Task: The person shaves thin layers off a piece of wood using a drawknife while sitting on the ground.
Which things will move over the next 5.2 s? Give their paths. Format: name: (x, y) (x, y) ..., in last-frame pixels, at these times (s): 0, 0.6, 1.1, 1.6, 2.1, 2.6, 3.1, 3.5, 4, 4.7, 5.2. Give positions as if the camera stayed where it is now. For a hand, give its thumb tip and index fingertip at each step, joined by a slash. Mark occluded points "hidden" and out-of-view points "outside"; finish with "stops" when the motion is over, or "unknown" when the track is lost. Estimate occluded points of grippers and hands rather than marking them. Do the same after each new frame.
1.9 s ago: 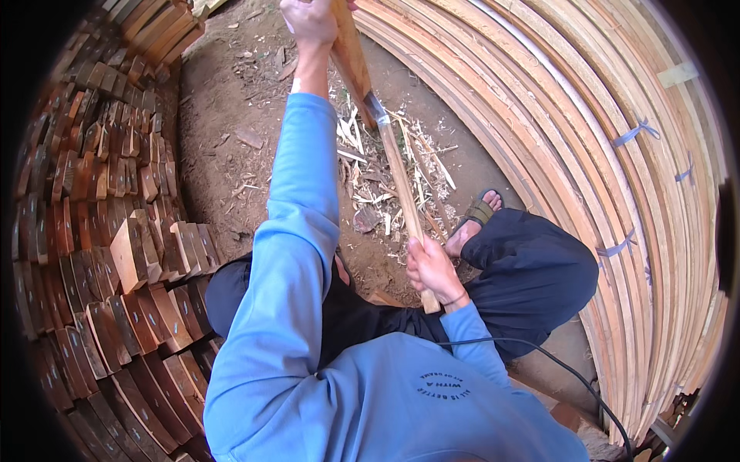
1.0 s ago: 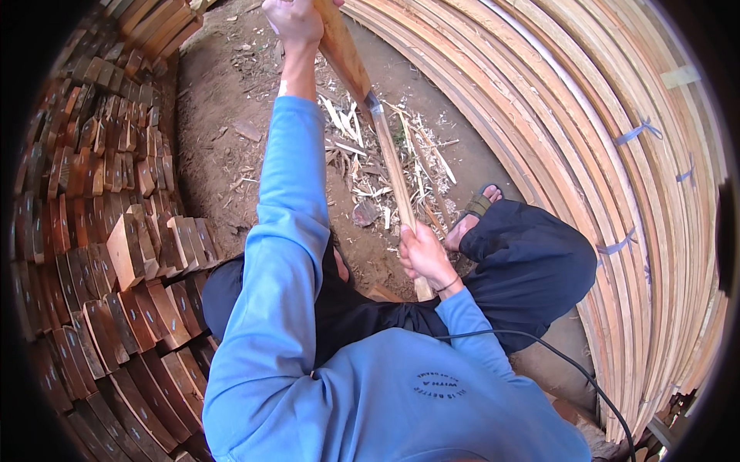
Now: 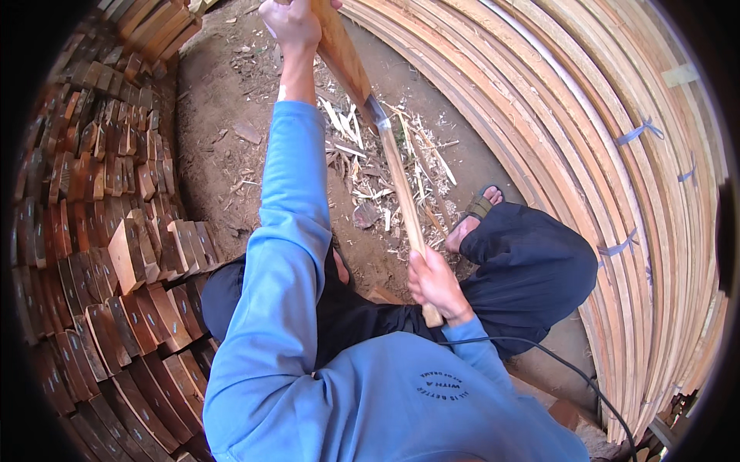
curved wooden plank: (340, 53) (344, 53) (353, 45) (329, 35) (362, 35) (349, 39) (340, 50) (333, 44) (331, 53) (344, 58) (347, 56)

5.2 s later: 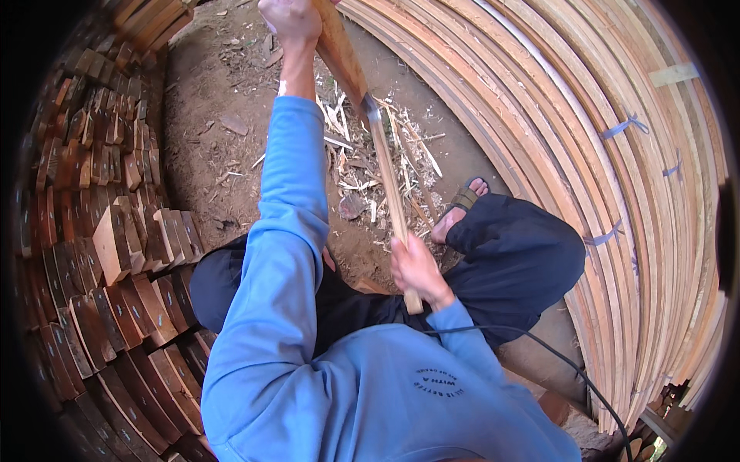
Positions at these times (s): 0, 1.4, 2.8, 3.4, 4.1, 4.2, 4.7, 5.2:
curved wooden plank: (338, 49) (347, 47) (335, 50) (346, 58) (344, 53) (341, 49) (353, 52) (348, 43)
long wooden-handled knife: (390, 187) (395, 191) (405, 201) (410, 206) (396, 182) (397, 181) (412, 168) (386, 170)
right hand: (391, 242)/(393, 247) (382, 252)/(397, 249) (409, 291)/(416, 278) (409, 286)/(417, 271) (398, 230)/(403, 232) (408, 216)/(402, 228) (427, 203)/(423, 217) (390, 209)/(386, 214)

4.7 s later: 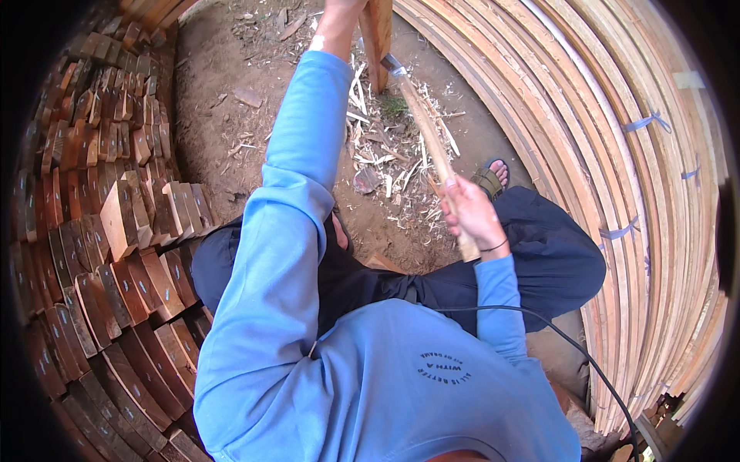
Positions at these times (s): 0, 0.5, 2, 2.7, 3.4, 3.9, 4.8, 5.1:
curved wooden plank: (377, 21) (372, 11) (339, 25) (344, 20) (344, 19) (349, 21) (330, 11) (324, 9)
long wooden-handled knife: (434, 143) (407, 143) (399, 160) (402, 166) (412, 172) (401, 156) (414, 161) (399, 154)
right hand: (447, 180)/(442, 194) (408, 183)/(404, 188) (400, 203)/(400, 217) (405, 216)/(402, 229) (416, 231)/(418, 243) (402, 203)/(403, 214) (422, 216)/(422, 225) (401, 216)/(402, 227)

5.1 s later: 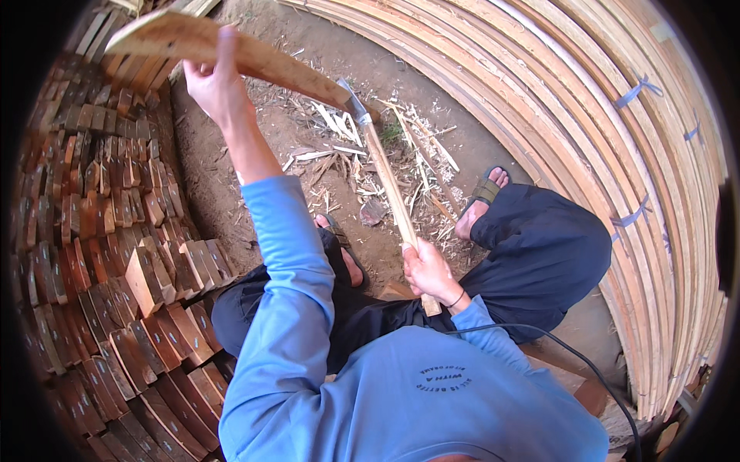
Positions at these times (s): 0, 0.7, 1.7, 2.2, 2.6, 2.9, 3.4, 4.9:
curved wooden plank: (277, 68) (283, 96) (348, 54) (328, 54) (310, 64) (319, 69) (319, 62) (302, 80)
long wooden-handled knife: (390, 187) (391, 199) (402, 178) (404, 179) (386, 170) (398, 172) (421, 159) (393, 176)
left hand: (224, 31)/(213, 31) (225, 60)/(222, 61) outside outside (294, 3)/(286, 9) (298, 2)/(294, 9) outside/(321, 2) (239, 5)/(232, 18)
right hand: (402, 248)/(405, 258) (401, 251)/(405, 263) (408, 212)/(409, 224) (411, 213)/(415, 223) (397, 197)/(402, 214) (408, 199)/(411, 216) (441, 184)/(438, 198) (408, 211)/(408, 222)

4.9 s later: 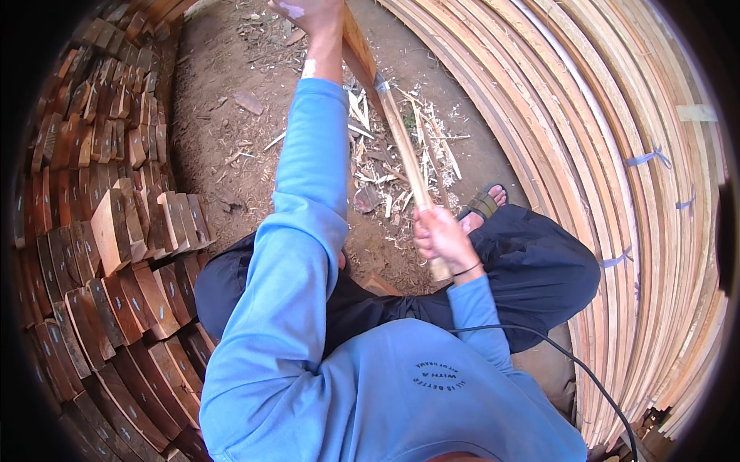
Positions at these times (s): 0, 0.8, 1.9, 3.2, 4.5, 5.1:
curved wooden plank: (356, 44) (344, 40) (366, 49) (382, 27) (388, 29) (376, 34)
long wooden-handled knife: (412, 169) (413, 187) (419, 204) (409, 178) (411, 185) (413, 183)
right hand: (418, 208)/(416, 218) (420, 242)/(418, 256) (420, 261)/(421, 274) (415, 229)/(406, 244) (409, 245)/(406, 258) (416, 236)/(413, 249)

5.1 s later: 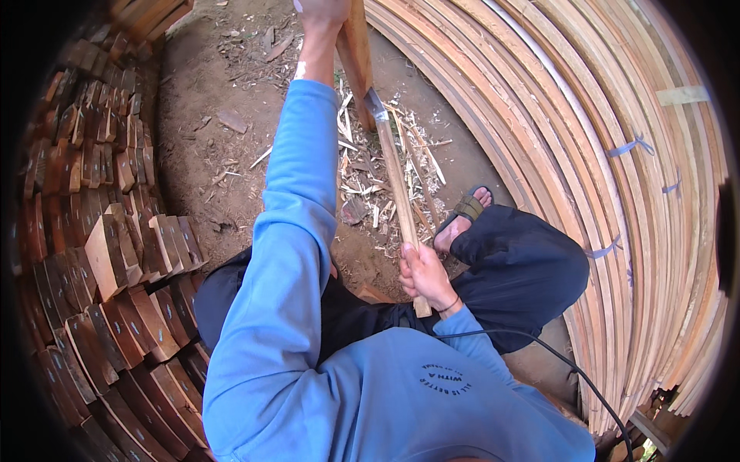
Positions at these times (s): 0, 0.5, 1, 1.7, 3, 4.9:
curved wooden plank: (354, 49) (358, 52) (360, 51) (367, 55) (367, 47) (335, 47)
right hand: (404, 244)/(403, 256) (406, 250)/(406, 265) (413, 264)/(414, 280) (393, 235)/(394, 249) (401, 248)/(401, 261) (408, 248)/(410, 261)

